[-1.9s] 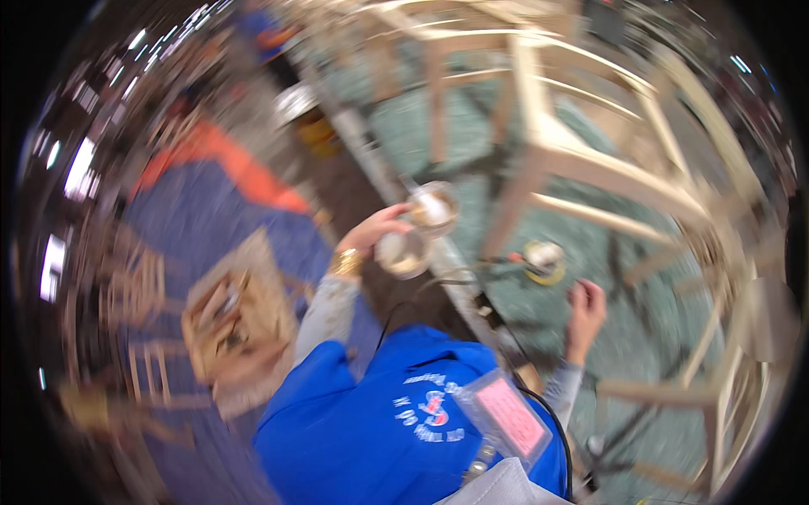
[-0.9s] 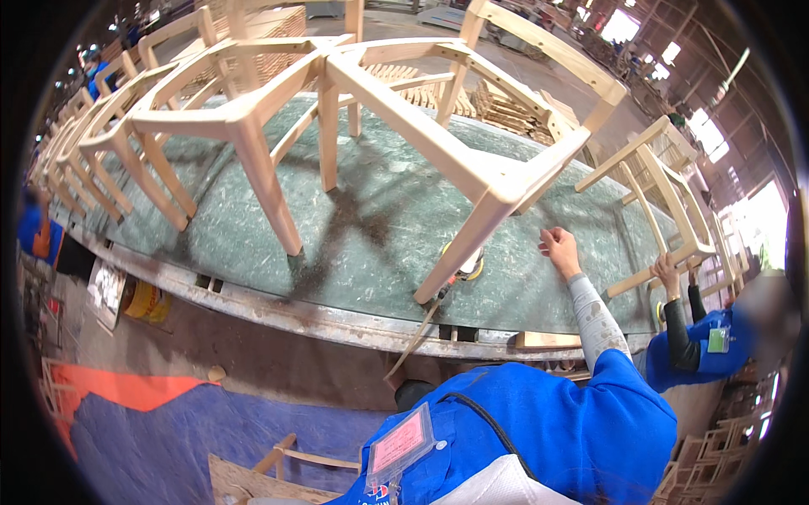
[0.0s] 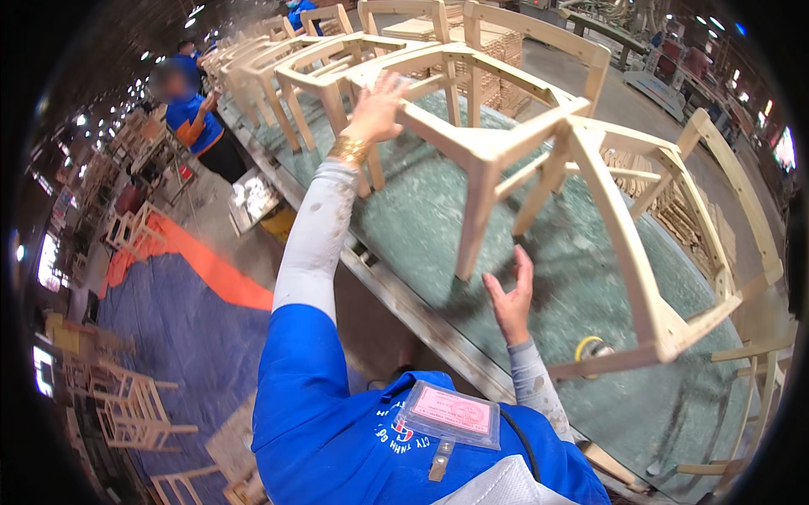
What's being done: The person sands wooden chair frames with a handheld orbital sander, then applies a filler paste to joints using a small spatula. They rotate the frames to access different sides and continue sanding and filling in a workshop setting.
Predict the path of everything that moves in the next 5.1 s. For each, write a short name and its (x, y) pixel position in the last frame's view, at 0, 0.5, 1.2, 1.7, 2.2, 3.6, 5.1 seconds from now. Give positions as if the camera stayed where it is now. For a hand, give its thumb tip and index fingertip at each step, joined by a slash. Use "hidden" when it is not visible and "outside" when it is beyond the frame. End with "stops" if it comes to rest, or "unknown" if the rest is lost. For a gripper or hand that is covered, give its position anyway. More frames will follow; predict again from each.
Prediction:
light wooden chair frame: (651, 240) (651, 240) (651, 240) (651, 240) (649, 253) (635, 192) (664, 210)
light wooden chair frame: (487, 126) (438, 108) (444, 85) (531, 139) stops
orbital sander with yellow pad: (594, 355) (594, 355) (594, 355) (594, 355) (603, 363) (634, 400) hidden
left hand: (395, 127)/(407, 83) (381, 134)/(384, 121) (359, 110)/(368, 90) (555, 330)/(582, 291) (570, 342)/(577, 323) (586, 121)/(568, 152) (578, 172)/(565, 198)
right hand: (482, 275)/(517, 248) (457, 226)/(489, 211) (434, 230)/(461, 208) (583, 393)/(585, 395) (599, 359)/(617, 347) (636, 383)/(653, 386) unknown

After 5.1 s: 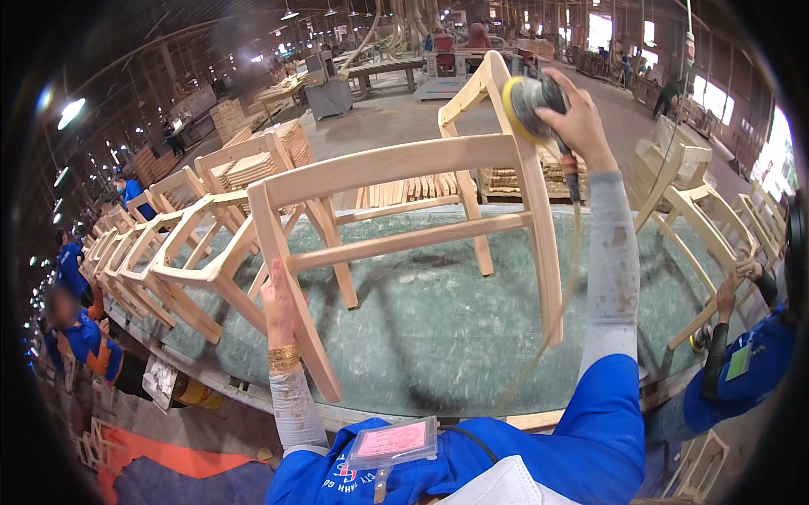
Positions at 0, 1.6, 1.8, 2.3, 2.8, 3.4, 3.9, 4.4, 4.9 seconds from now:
light wooden chair frame: (411, 208) (406, 210) (405, 207) (403, 201) (403, 205) (408, 200) (401, 209) (408, 191) (410, 193)
orbital sander with yellow pad: (536, 106) (581, 240) (570, 244) (572, 369) (564, 329) (561, 308) (559, 301) (498, 374) (365, 391)
left hand: (273, 259)/(292, 276) (259, 240)/(282, 255) (262, 236)/(284, 251) (264, 220)/(282, 237) (263, 220)/(280, 238) (265, 218)/(281, 237) (266, 223)/(286, 232) (273, 214)/(304, 221) (290, 209)/(324, 217)
right hand: (538, 111)/(543, 70) (587, 255)/(605, 214) (574, 260)/(587, 219) (573, 379)/(591, 347) (562, 348)/(581, 320) (560, 329)/(578, 298) (564, 320)/(581, 287) (507, 387)/(518, 351) (377, 397)/(368, 367)

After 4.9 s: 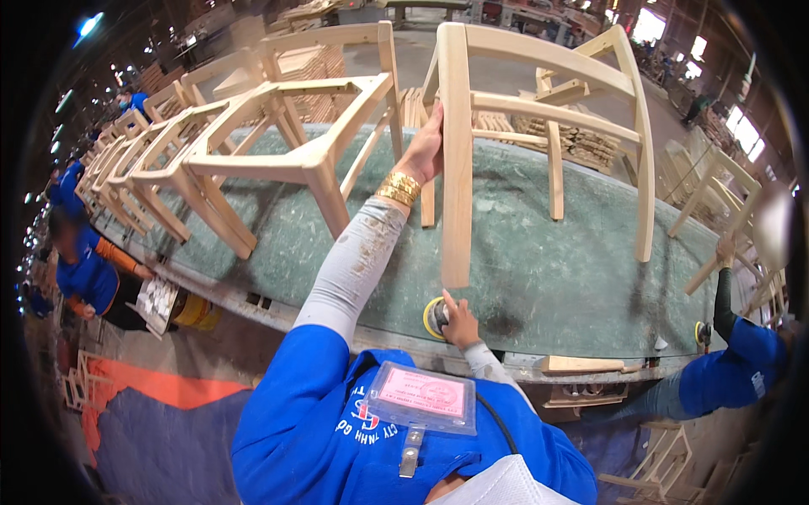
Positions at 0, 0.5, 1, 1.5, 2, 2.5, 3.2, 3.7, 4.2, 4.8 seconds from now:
light wooden chair frame: (537, 126) (538, 137) (552, 168) (560, 158) (530, 133) (544, 136) (543, 118) (512, 97) (494, 94) (483, 93)
orbital sander with yellow pad: (441, 318) (446, 311) (446, 311) (446, 311) (446, 311) (446, 311) (444, 310) (448, 313) (541, 224) (460, 199)
left hand: (433, 103)/(470, 122) (457, 128)/(484, 139) (436, 180)/(411, 168) (461, 192)/(457, 191) (438, 164)/(426, 157) (448, 140)/(436, 140) (434, 106)/(454, 123) (448, 107)/(467, 106) (455, 134)/(475, 125) (461, 130)/(480, 130)
right hand: (448, 326)/(446, 292) (464, 241)/(498, 218) (452, 288)/(487, 279) (587, 319)/(597, 321) (621, 247)/(609, 253) (599, 274)/(587, 274) (430, 312)/(451, 280) (447, 321)/(467, 292) (537, 245)/(566, 203) (465, 233)/(460, 181)

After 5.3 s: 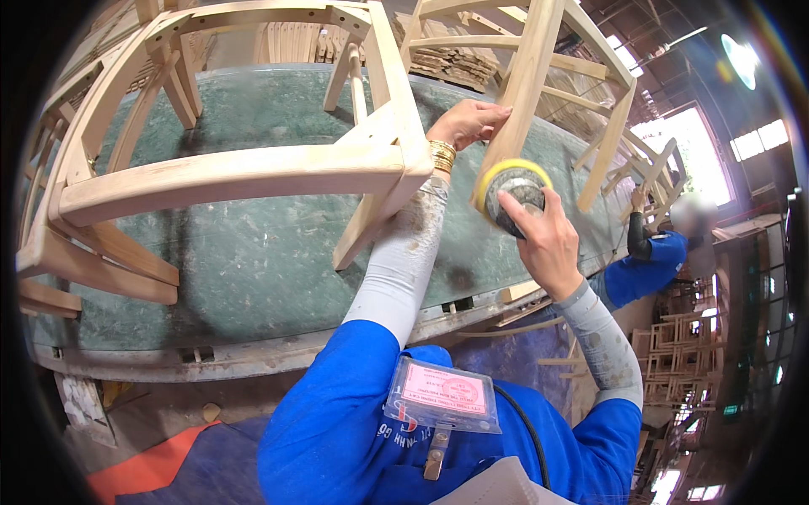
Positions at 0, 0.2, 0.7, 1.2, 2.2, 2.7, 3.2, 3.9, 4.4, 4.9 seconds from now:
light wooden chair frame: (525, 76) (526, 75) (523, 72) (527, 72) (526, 98) (503, 84) (498, 74) (500, 64) (515, 56) (565, 98)
orbital sander with yellow pad: (514, 197) (514, 199) (523, 185) (512, 201) (511, 300) (574, 220) (581, 190) (579, 197) (539, 241) (417, 269)
left hand: (510, 110)/(514, 119) (512, 111)/(516, 120) (514, 113)/(518, 122) (515, 114)/(517, 122) (573, 120)/(575, 130) (580, 73)/(580, 72) (580, 64)/(577, 71) (580, 61)/(577, 67) (580, 65)/(573, 69) (586, 134)/(580, 138)
right hand: (533, 225)/(504, 196) (533, 219)/(504, 192) (540, 226)/(518, 189) (527, 234)/(516, 200) (511, 325)/(528, 288) (565, 254)/(547, 229) (571, 228)/(544, 201) (565, 228)/(544, 203) (523, 263)/(506, 239) (427, 285)/(432, 250)

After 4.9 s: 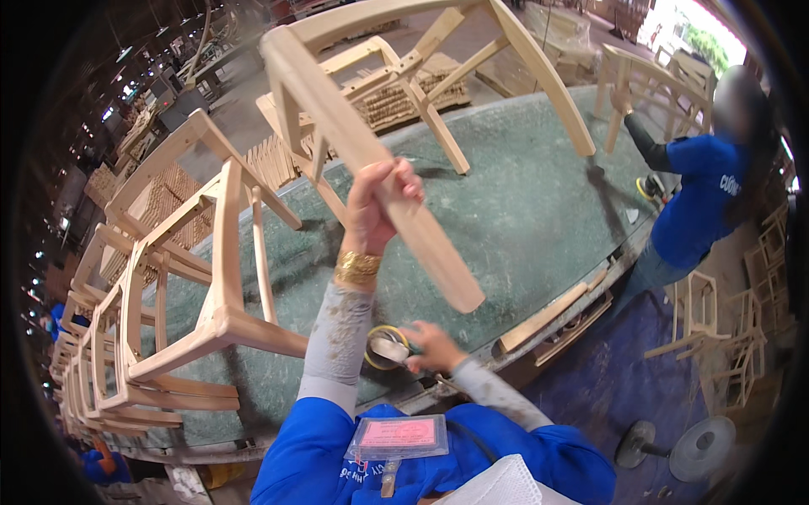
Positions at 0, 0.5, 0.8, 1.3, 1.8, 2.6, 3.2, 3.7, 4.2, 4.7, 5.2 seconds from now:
light wooden chair frame: (404, 107) (471, 139) (471, 148) (498, 147) stops
light wooden chair frame: (202, 265) (202, 265) (202, 265) (202, 265) (202, 265) (202, 281) (227, 245) (218, 230) (223, 232) (217, 230) (232, 228)
left hand: (382, 161)/(396, 164) (506, 301)/(482, 280) (497, 311)/(481, 294) (462, 318)/(449, 299) (321, 339)/(280, 324) (319, 337)/(308, 331) (223, 376)/(219, 360) (180, 355)/(187, 336) (148, 352)/(188, 329) (147, 349)/(181, 324) (148, 361)/(186, 343)
right hand: (414, 355)/(404, 323) (601, 170)/(605, 162) (595, 204)/(601, 205) (641, 218)/(646, 210) (330, 233)/(328, 233) (278, 204)/(271, 208) (272, 199)/(271, 204) (250, 186)/(248, 186) (265, 167)/(252, 181) (257, 166)/(248, 182) (256, 187)/(245, 196)

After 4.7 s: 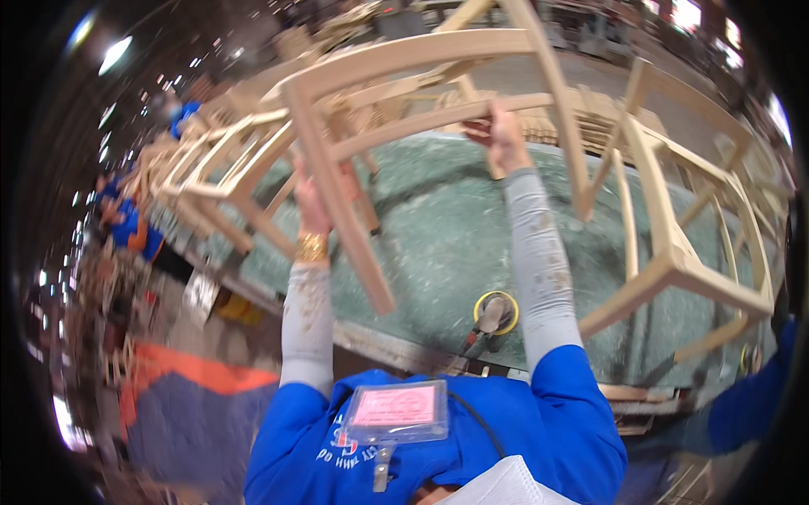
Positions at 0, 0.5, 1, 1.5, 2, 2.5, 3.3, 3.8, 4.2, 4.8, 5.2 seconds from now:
light wooden chair frame: (430, 120) (442, 128) (452, 121) (411, 107) (397, 109) (386, 120) (408, 111) (439, 113) (446, 107) (459, 110) (407, 92)
orbital sander with yellow pad: (496, 313) (496, 313) (496, 313) (496, 313) (496, 313) (496, 313) (496, 313) (496, 313) (506, 309) (506, 309) (458, 317)
left hand: (299, 156)/(350, 160) (294, 164)/(341, 176) (302, 162)/(350, 174) (354, 147)/(390, 150) (383, 178)/(379, 177) (350, 167)/(345, 164) (309, 140)/(337, 142) (322, 138)/(339, 142) (320, 131)/(341, 136) (319, 129)/(337, 131) (337, 151)/(360, 165)
right hand: (500, 96)/(483, 103) (493, 110)/(477, 111) (499, 110)/(493, 111) (407, 249)/(428, 197) (434, 242)/(452, 198) (544, 247)/(578, 226) (564, 200)/(575, 190) (495, 278)/(501, 256) (501, 308)/(525, 288) (508, 307)/(522, 290) (458, 321)/(483, 296)

